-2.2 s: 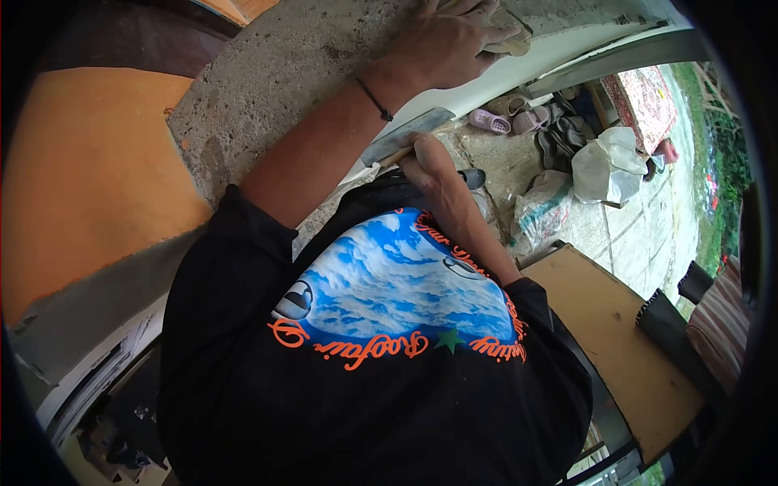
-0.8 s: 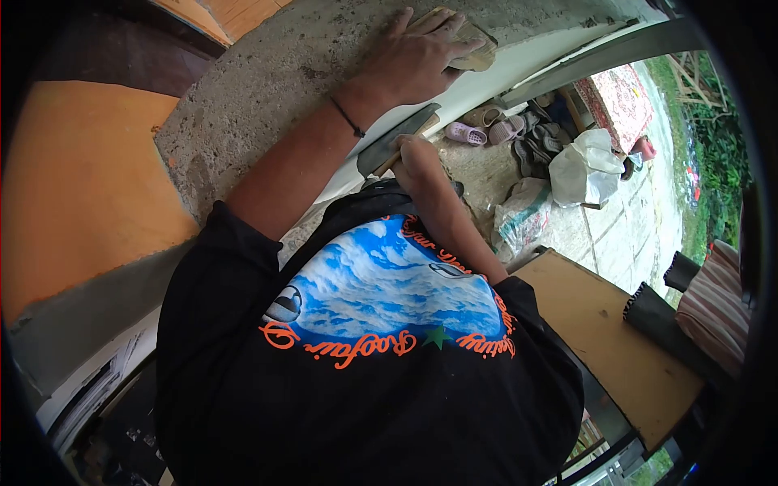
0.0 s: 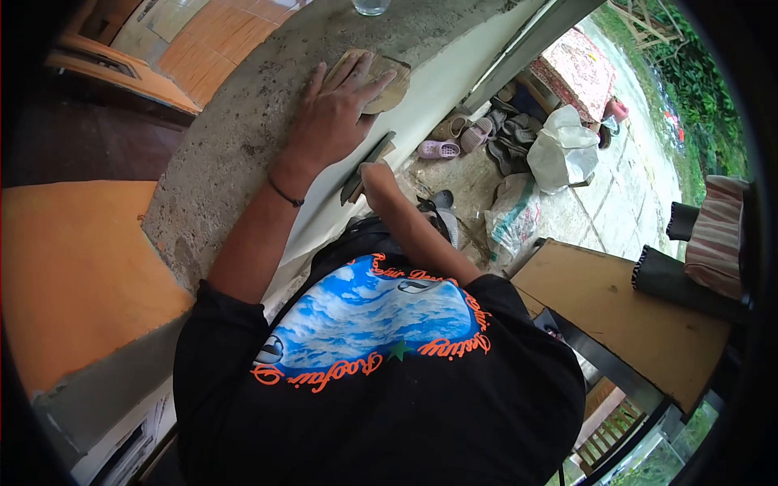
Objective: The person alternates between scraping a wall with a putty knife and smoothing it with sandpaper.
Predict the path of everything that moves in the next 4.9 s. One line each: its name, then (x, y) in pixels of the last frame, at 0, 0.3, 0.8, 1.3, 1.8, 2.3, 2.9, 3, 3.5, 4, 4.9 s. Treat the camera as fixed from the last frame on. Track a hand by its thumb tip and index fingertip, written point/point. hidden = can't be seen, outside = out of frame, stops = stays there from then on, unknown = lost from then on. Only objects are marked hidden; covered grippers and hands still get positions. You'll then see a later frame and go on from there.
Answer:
wide putty knife with wooden grip: (365, 166) (382, 153) (439, 104) (476, 64) (508, 40) (486, 67) (387, 152) (367, 166) (338, 204) (333, 208) (353, 179)
gray sandpaper with tan backing: (373, 80) (375, 86) (396, 74) (392, 70) (387, 73) (394, 63) (406, 45) (411, 50) hidden hidden hidden
left hand: (369, 111)/(397, 72) (364, 123)/(397, 77) (384, 104)/(417, 57) (402, 92)/(400, 51) (397, 96)/(398, 56) (394, 90)/(411, 57) (421, 58)/(414, 42) (424, 60)/(417, 46) (425, 65)/(416, 52) (428, 63)/(413, 53) (424, 55)/(390, 72)
right hand: (359, 170)/(353, 162) (378, 148)/(369, 140) (440, 94)/(432, 85) (470, 76)/(469, 67) (501, 40)/(499, 33) (481, 68)/(475, 66) (387, 146)/(374, 148) (365, 169)/(351, 174) (325, 217)/(312, 222) (323, 213)/(318, 212) (343, 188)/(337, 190)

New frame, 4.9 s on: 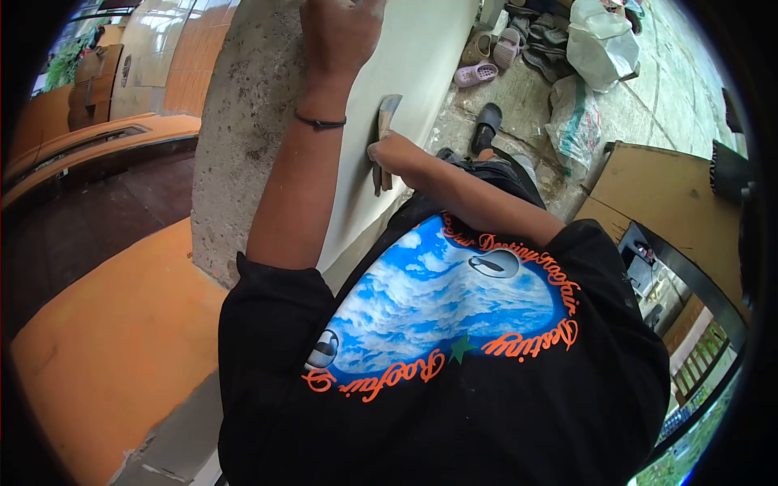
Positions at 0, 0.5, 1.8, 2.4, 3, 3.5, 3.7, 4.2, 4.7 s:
wide putty knife with wooden grip: (383, 136) (389, 134) (446, 64) (486, 38) (479, 53) (471, 23) (467, 30) (421, 94) (402, 108)
gray sandpaper with tan backing: hidden outside outside (417, 5) (435, 4) outside outside outside outside
left hand: outside/(357, 9) outside/(363, 2) outside/(369, 3) outside outside outside outside (415, 5)/outside unknown
right hand: (376, 149)/(372, 153) (376, 153)/(376, 161) (467, 74)/(449, 55) (515, 48)/(475, 18) (500, 32)/(459, 18) (492, 34)/(468, 13) (479, 42)/(462, 27) (419, 92)/(412, 99) (394, 118)/(386, 123)

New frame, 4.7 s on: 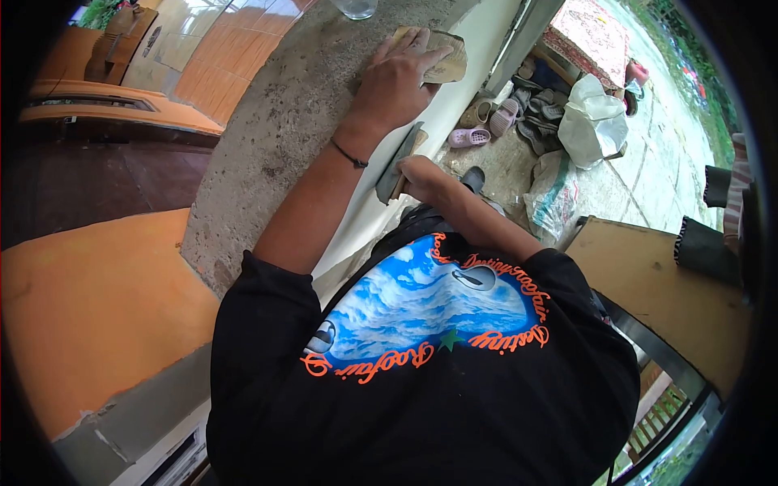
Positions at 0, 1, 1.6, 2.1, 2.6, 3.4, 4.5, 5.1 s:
wide putty knife with wooden grip: (399, 162) (380, 181) (375, 186) (388, 174) (371, 184) (399, 166) (392, 173) (449, 140)
right hand: (390, 169)/(381, 172) (369, 192)/(363, 196) (363, 191)/(354, 193) (376, 190)/(367, 197) (358, 207)/(357, 214) (387, 172)/(380, 181) (381, 190)/(376, 194) (456, 151)/(446, 141)

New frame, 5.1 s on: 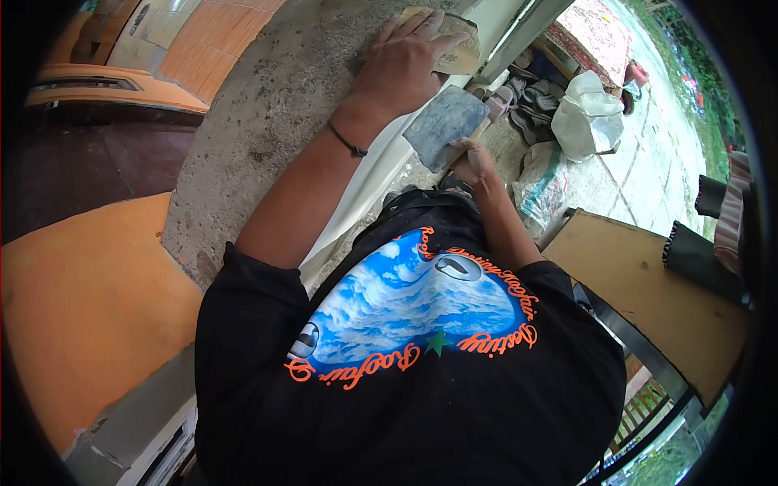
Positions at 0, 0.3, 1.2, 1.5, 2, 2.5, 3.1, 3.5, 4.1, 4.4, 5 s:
wide putty knife with wooden grip: (446, 128) (452, 125) (489, 127) (497, 123) (495, 120) (410, 155) (408, 136) (458, 88) (518, 37) (524, 31) (471, 73)
gray sandpaper with tan backing: (446, 40) (458, 37) (476, 55) (472, 57) (472, 52) (455, 32) (433, 62) (456, 77) (417, 109) (453, 93) (450, 34)
left hand: (436, 57)/(464, 28) (464, 55)/(460, 37) (476, 83)/(461, 84) (486, 103)/(478, 96) (478, 96)/(474, 87) (425, 48)/(440, 19) (443, 88)/(428, 42) (465, 101)/(442, 42) (409, 98)/(402, 59) (439, 105)/(442, 60) (445, 66)/(450, 34)
right hand: (453, 139)/(443, 128) (472, 130)/(453, 117) (517, 126)/(501, 107) (526, 125)/(503, 104) (512, 123)/(498, 104) (418, 143)/(410, 148) (415, 126)/(399, 136) (458, 86)/(434, 100) (513, 32)/(513, 28) (526, 27)/(521, 24) (497, 53)/(470, 45)

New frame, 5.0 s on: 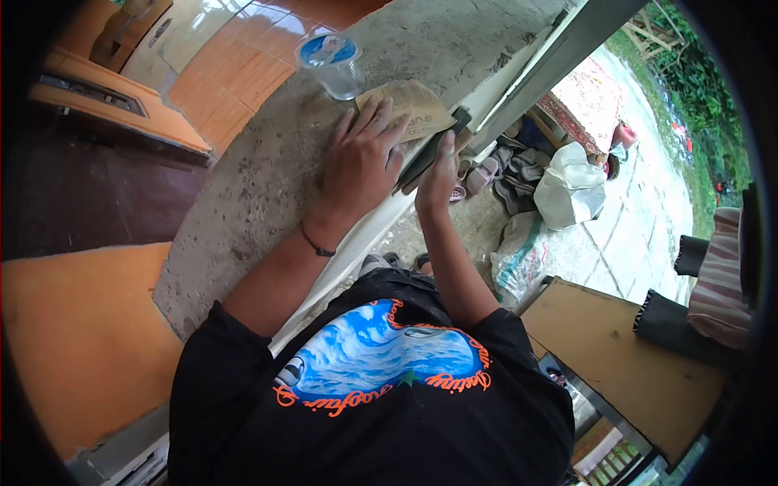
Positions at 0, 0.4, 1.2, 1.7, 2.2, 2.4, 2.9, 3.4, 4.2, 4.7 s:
wide putty knife with wooden grip: (432, 149) (423, 190) (335, 291) (327, 272) (327, 279) (325, 282) (329, 278) (343, 267) (355, 252) (416, 171)
gray sandpaper with tan backing: (406, 111) (408, 109) (411, 114) (409, 143) (410, 140) (415, 137) (427, 128) (427, 126) (419, 110) (417, 109)
left hand: (398, 145)/(406, 110) (410, 143)/(414, 115) (410, 143)/(418, 118) (408, 144)/(416, 119) (409, 139)/(419, 112) (412, 141)/(421, 115) stops
right hand: (459, 128)/(435, 118) (420, 174)/(403, 164) (336, 268)/(331, 269) (312, 274)/(317, 252) (317, 289)/(309, 283) (321, 289)/(314, 284) (328, 276)/(325, 265) (334, 274)/(328, 265) (346, 264)/(346, 256) (407, 191)/(408, 182)

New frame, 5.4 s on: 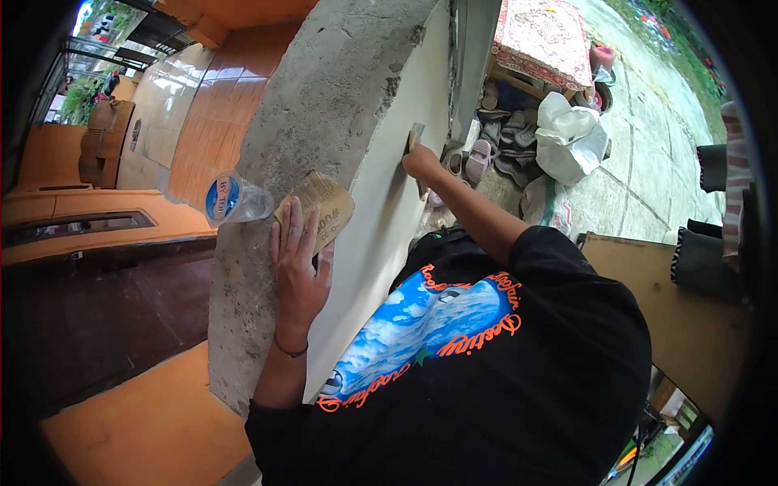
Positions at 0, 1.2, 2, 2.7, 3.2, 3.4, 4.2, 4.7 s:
wide putty knife with wooden grip: (416, 152) (409, 185) (346, 324) (347, 328) (348, 323) (353, 306) (345, 304) (346, 303)
gray sandpaper with tan backing: hidden (319, 211) hidden hidden (322, 242) (320, 236) (309, 228) (309, 227)
right hand: (408, 160)/(415, 149) (401, 196)/(410, 181) (340, 337)/(338, 333) (341, 332)/(341, 326) (344, 322)/(343, 318) (350, 305)/(349, 298) (340, 313)/(338, 301) (339, 310)/(339, 300)

